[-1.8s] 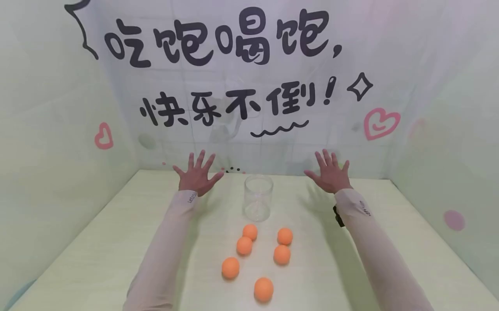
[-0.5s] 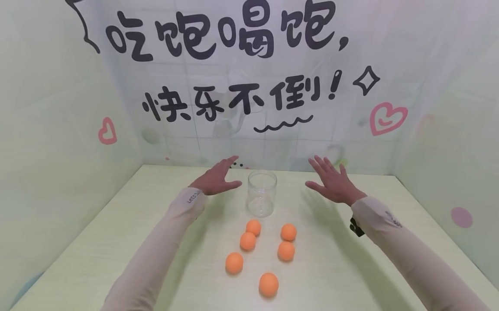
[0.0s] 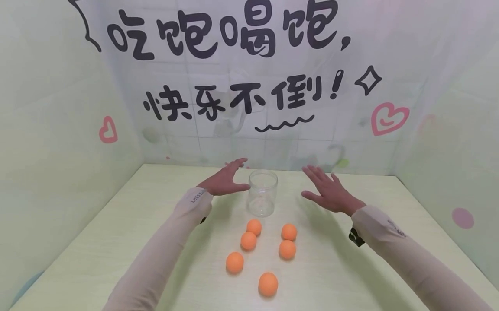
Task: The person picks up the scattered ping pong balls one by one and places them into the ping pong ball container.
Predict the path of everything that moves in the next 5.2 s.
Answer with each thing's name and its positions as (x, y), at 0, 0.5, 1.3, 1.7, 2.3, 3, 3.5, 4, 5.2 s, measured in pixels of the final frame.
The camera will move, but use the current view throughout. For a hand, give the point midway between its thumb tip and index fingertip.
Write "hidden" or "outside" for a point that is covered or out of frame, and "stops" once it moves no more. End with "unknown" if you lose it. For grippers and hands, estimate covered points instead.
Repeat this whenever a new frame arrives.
orange ping pong ball: (289, 232) (289, 232) (289, 232) (289, 232) (289, 233) (289, 233) (290, 218) (288, 203) (269, 173)
left hand: (242, 173) (247, 175) (252, 177) (253, 179) stops
right hand: (296, 181) (291, 196) (277, 220) (276, 229) (276, 234) (278, 234) (278, 220) (277, 206) (260, 175)

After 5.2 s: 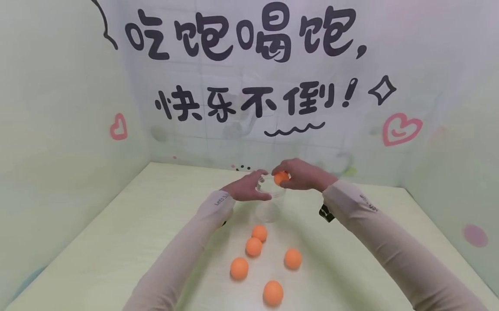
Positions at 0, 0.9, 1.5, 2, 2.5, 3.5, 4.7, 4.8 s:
orange ping pong ball: (281, 178) (273, 184) (274, 184) (277, 203) stops
right hand: (269, 179) (262, 186) (261, 186) (261, 186) (261, 187) (275, 181) (284, 228) (283, 230)

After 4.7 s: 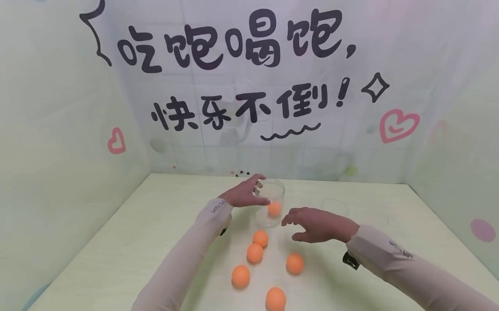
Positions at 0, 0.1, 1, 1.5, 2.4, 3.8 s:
orange ping pong ball: (295, 263) (295, 263) (295, 263) (295, 265) (295, 265) (294, 199)
right hand: (281, 232) (281, 235) (280, 259) (281, 270) (284, 274) (283, 208)

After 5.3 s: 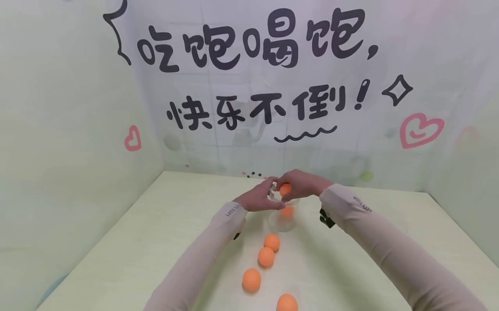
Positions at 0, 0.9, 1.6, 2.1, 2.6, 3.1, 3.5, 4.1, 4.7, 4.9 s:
orange ping pong ball: (286, 190) (282, 219) stops
right hand: (273, 197) (272, 197) (271, 197) (279, 194) (292, 201) (297, 216) (296, 232) (285, 274) outside outside

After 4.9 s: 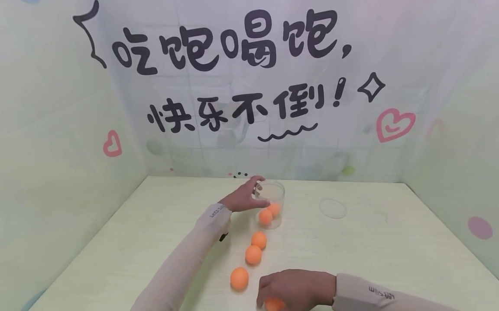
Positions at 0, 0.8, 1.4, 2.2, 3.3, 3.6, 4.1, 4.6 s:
orange ping pong ball: (275, 303) (277, 301) (282, 269) (289, 236) (276, 188) (272, 186) (269, 189) (269, 191)
right hand: (263, 310) (264, 309) (273, 278) (277, 244) (264, 194) (261, 192) (258, 196) (259, 197)

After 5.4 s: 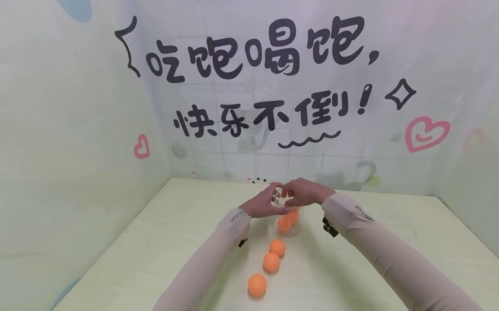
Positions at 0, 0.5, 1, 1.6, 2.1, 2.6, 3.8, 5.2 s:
left hand: (280, 199) (280, 199) (280, 199) (279, 198) (279, 198) (273, 200) (271, 239) (276, 244)
right hand: (278, 202) (278, 203) (282, 198) (286, 195) stops

